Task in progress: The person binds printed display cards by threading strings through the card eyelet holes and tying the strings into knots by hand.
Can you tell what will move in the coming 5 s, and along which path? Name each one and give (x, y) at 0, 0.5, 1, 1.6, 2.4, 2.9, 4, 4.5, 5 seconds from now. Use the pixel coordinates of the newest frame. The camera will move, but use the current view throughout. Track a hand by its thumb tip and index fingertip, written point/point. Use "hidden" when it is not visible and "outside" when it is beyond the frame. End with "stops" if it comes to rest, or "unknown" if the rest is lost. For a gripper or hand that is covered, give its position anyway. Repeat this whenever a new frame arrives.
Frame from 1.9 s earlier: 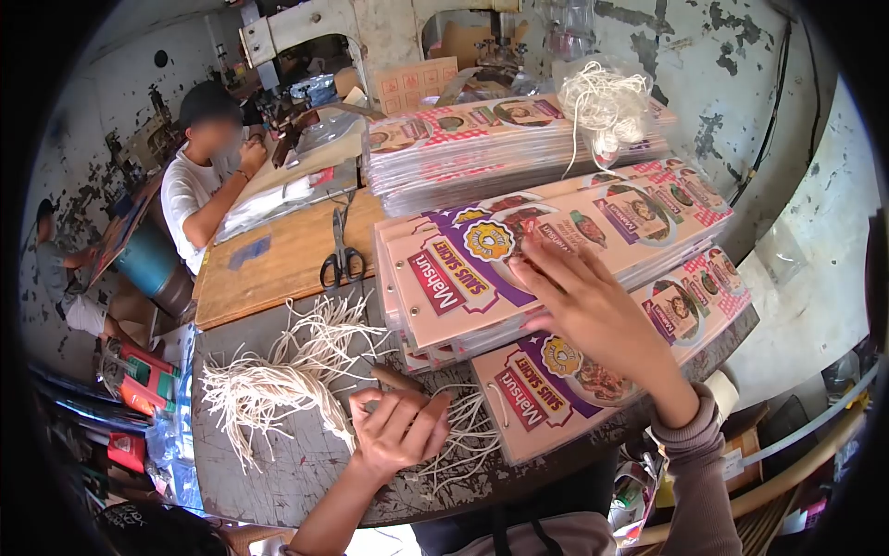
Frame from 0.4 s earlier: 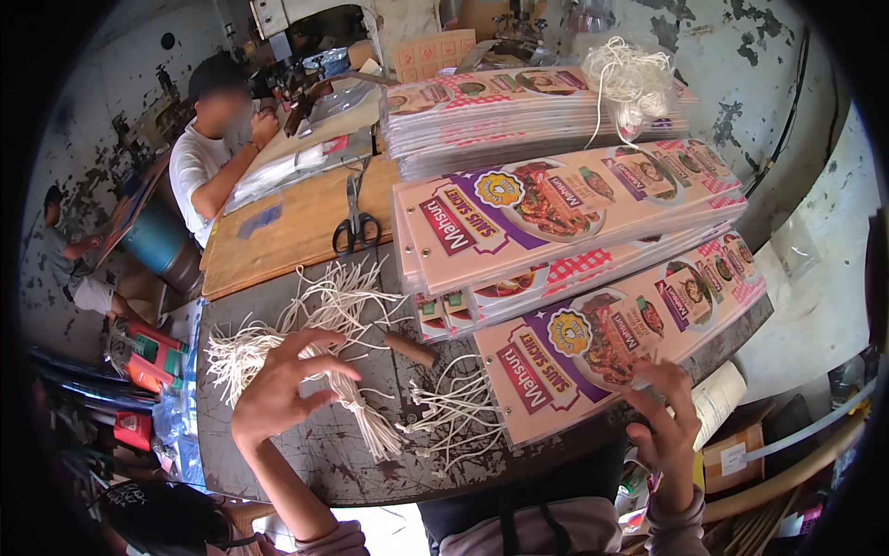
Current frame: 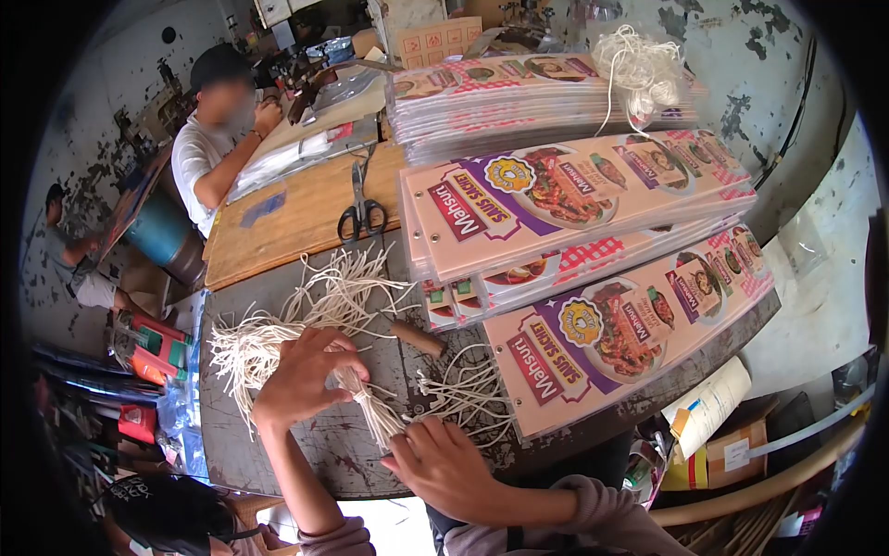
single white string: (388, 442) (400, 461) (602, 437) (518, 408) (515, 405) (514, 406) (613, 387) (613, 385) (527, 402)
left hand: (346, 404)/(360, 379) (344, 397)/(357, 377) (344, 395)/(356, 375) (481, 406)/(483, 389) (502, 410)/(517, 406) (504, 414)/(513, 407) (443, 401)/(439, 392) (419, 378)/(416, 373) (417, 335)/(419, 340)
right hand: (389, 464)/(402, 451) (424, 494)/(427, 485) (791, 432)/(786, 434) (571, 403)/(559, 384) (544, 413)/(536, 398) (537, 415)/(536, 396) (749, 343)/(729, 376) (767, 315)/(754, 305) (515, 351)/(510, 334)

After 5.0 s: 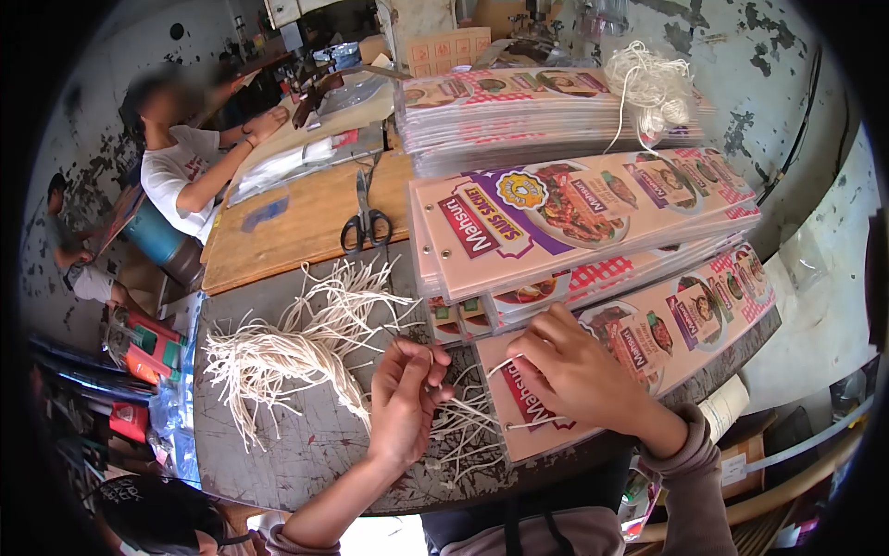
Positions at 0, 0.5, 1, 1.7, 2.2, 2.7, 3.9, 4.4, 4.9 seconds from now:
single white string: (535, 423) (525, 420) (478, 374) (462, 347) (490, 382) (499, 388) (497, 399) (511, 394) (508, 384)
left hand: (424, 353)/(425, 358) (451, 373)/(449, 357) (469, 387)/(466, 367) (387, 359)/(383, 356) (477, 375)/(489, 363) (432, 425)/(459, 311) (491, 410)/(509, 427) (488, 403)/(494, 395) (496, 402)/(512, 389)
right hand: (523, 372)/(519, 355) (522, 380)/(507, 359) (499, 399)/(487, 373) (506, 417)/(505, 376) (512, 387)/(502, 366) (502, 403)/(510, 380) (510, 463)/(507, 454) (511, 391)/(516, 375) (517, 381)/(517, 373)

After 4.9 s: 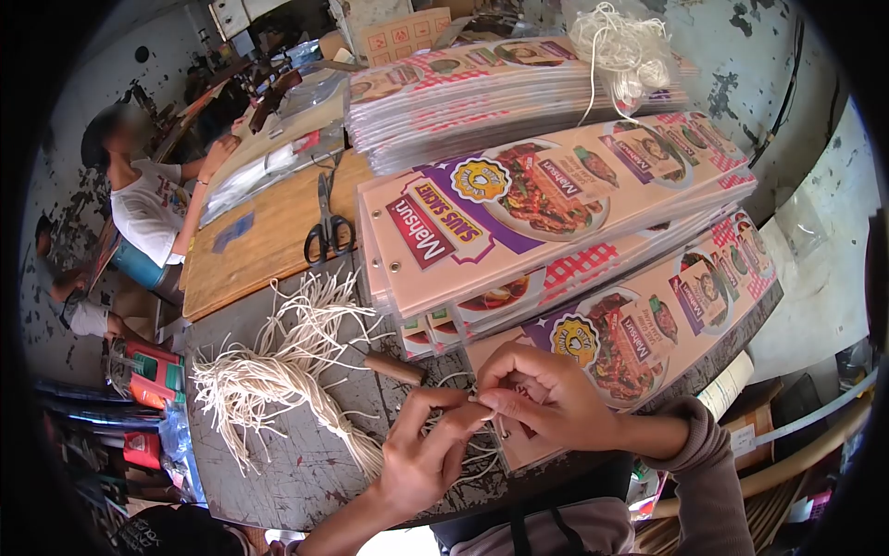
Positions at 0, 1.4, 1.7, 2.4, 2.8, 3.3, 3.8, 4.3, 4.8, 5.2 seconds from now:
single white string: (479, 403) (474, 396) (468, 400) (458, 398) (458, 410) (458, 426) (454, 427) (457, 426) (467, 441) (455, 430)
left hand: (470, 420)/(484, 409) (465, 409)/(461, 391) (457, 404)/(447, 397) (438, 407)/(430, 396) (480, 416)/(450, 391) (451, 433)/(435, 432) (441, 433)/(422, 429) (436, 437)/(413, 434) (473, 448)/(465, 445) (460, 440)/(451, 439)
right hand: (487, 401)/(488, 391) (483, 407)/(478, 398) (481, 414)/(470, 394) (490, 401)/(476, 384) (484, 412)/(472, 399) (489, 408)/(483, 390) (482, 405)/(484, 393) (491, 389)/(488, 371) (485, 434)/(472, 417) (485, 421)/(474, 406)

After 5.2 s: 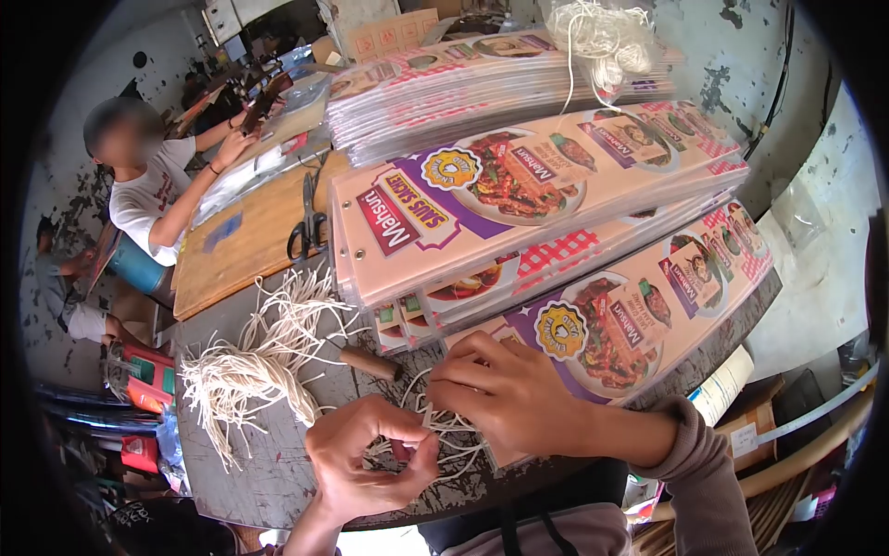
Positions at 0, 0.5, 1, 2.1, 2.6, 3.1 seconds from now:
single white string: (424, 424) (468, 426) stops
left hand: (428, 434)/(416, 432) (468, 456)/(479, 452) stops
right hand: (458, 416)/(445, 400) (449, 409)/(433, 383) (456, 415)/(444, 389) (464, 420)/(446, 393) stops

